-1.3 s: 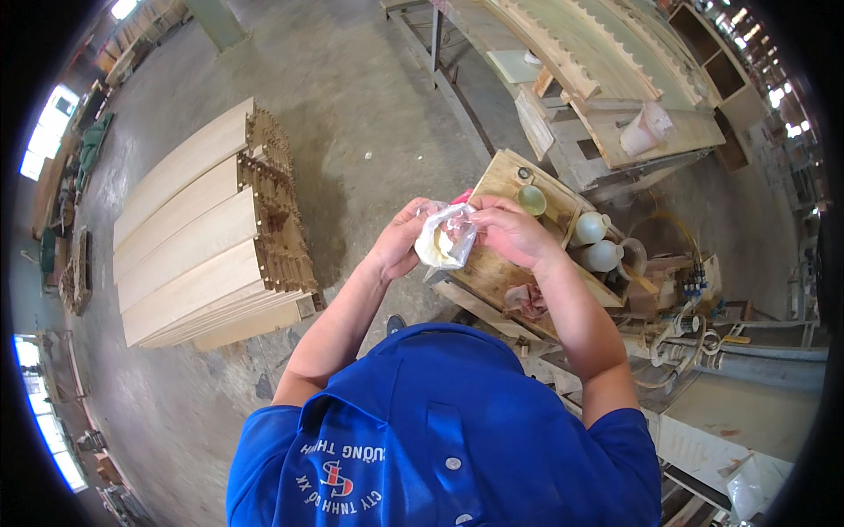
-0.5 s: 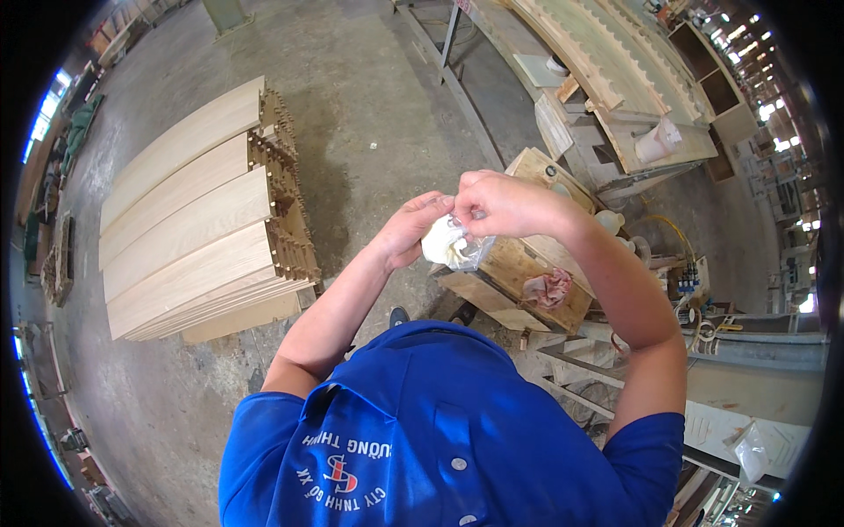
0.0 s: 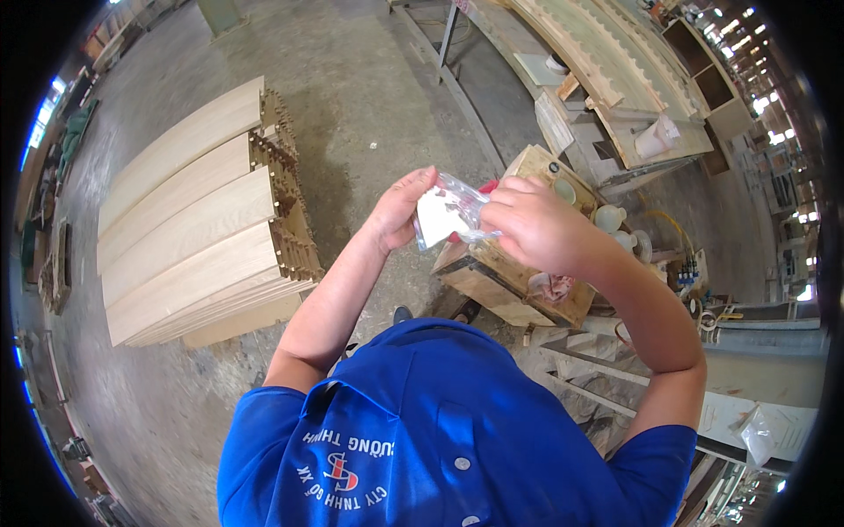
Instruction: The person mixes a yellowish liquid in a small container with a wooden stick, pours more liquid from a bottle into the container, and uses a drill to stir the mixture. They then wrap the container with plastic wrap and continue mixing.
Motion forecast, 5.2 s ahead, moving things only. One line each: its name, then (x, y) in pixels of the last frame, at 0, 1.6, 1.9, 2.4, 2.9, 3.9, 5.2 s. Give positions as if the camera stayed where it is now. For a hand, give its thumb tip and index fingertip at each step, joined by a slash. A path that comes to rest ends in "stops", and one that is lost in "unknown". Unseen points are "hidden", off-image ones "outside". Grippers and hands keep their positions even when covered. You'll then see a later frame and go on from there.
clear plastic bag of pale glue: (448, 213) (475, 208) (469, 223) (482, 210) (497, 213) (496, 234) (502, 240)
left hand: (433, 169)/(444, 181) (426, 156)/(456, 171) (435, 172)/(464, 189) (449, 170)/(472, 178) (466, 186)/(480, 185) (503, 246)/(498, 254) (497, 261)/(488, 261)
right hand: (511, 237)/(500, 227) (550, 211)/(544, 212) (534, 239)/(530, 223) (503, 242)/(501, 226) (516, 203)/(515, 183) (520, 222)/(529, 219) (583, 254)/(585, 222)

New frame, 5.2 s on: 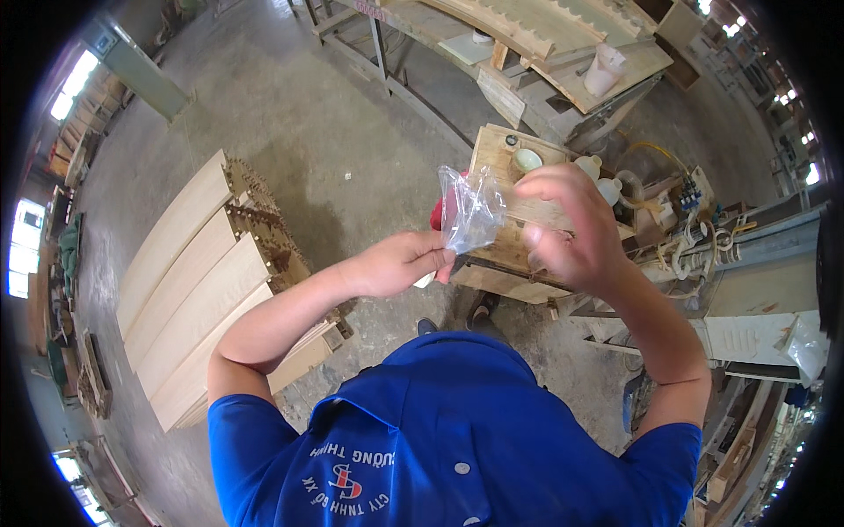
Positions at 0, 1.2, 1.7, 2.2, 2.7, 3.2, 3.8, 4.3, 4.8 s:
clear plastic bag of pale glue: (451, 241) (474, 272) (479, 248) (483, 226) (457, 221) (462, 211) (469, 231) (457, 255) (456, 257)
left hand: (450, 264)/(446, 266) (469, 279)/(460, 271) (461, 236)/(461, 229) (481, 217)/(487, 214) (455, 206)/(455, 204) (461, 211)/(462, 209) (456, 218)/(464, 219) (443, 224)/(455, 233) (441, 227)/(444, 241)
right hand: (520, 232)/(509, 198) (505, 274)/(516, 305) (513, 243)/(517, 271) (499, 220)/(493, 235) (467, 219)/(478, 213) (474, 214)/(484, 210) (478, 223)/(486, 214) (460, 244)/(469, 233) (464, 258)/(472, 266)

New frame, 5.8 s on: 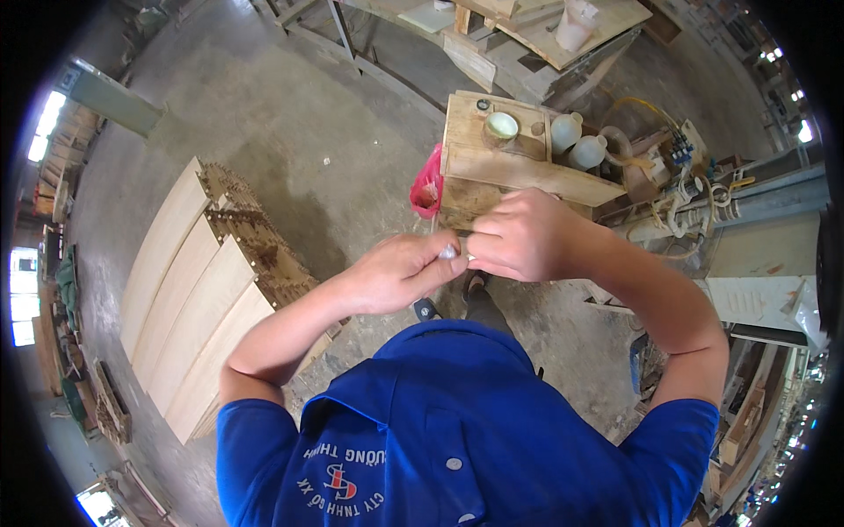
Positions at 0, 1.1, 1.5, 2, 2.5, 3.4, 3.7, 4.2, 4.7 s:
clear plastic bag of pale glue: (455, 253) (464, 292) (596, 290) (655, 285) (478, 258) (451, 167) (450, 163) (449, 162) (456, 158)
pink stained rag: (542, 217) (542, 217) (542, 217) (542, 217) (539, 217) (544, 213) (545, 209) (541, 187) (541, 187)
thin metal knife: hidden hidden hidden hidden hidden hidden hidden (512, 243) (474, 156)
left hand: (460, 262)/(444, 270) (475, 293)/(471, 316) (572, 326)/(553, 313) (630, 309)/(614, 303) (463, 229)/(480, 235) (448, 160)/(448, 162) (448, 160)/(447, 163) (450, 160)/(448, 163) (456, 159)/(451, 159)
right hand: (480, 264)/(498, 251) (515, 302)/(494, 248) (618, 281)/(628, 321) (706, 287)/(701, 299) (542, 199)/(539, 193) (515, 210)/(516, 203) (511, 217)/(517, 208) (501, 237)/(505, 237) (486, 172)/(477, 148)

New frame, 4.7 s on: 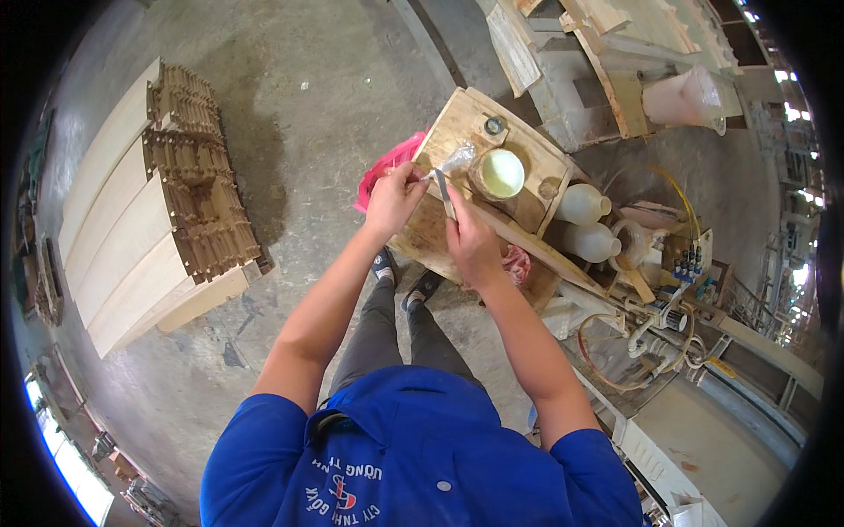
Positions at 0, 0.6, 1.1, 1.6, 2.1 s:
clear plastic bag of pale glue: (425, 179) (419, 180) (417, 176) (391, 195) hidden
thin metal knife: (446, 195) (434, 182) (429, 170) (435, 182) (462, 236)
left hand: (424, 182)/(418, 178) (422, 181)/(419, 175) (423, 180)/(419, 175) (391, 165)/(391, 167) (432, 171)/(424, 158)
right hand: (452, 221)/(455, 186) (446, 206)/(439, 170) (444, 199)/(437, 166) (453, 218)/(444, 183) (470, 261)/(470, 233)

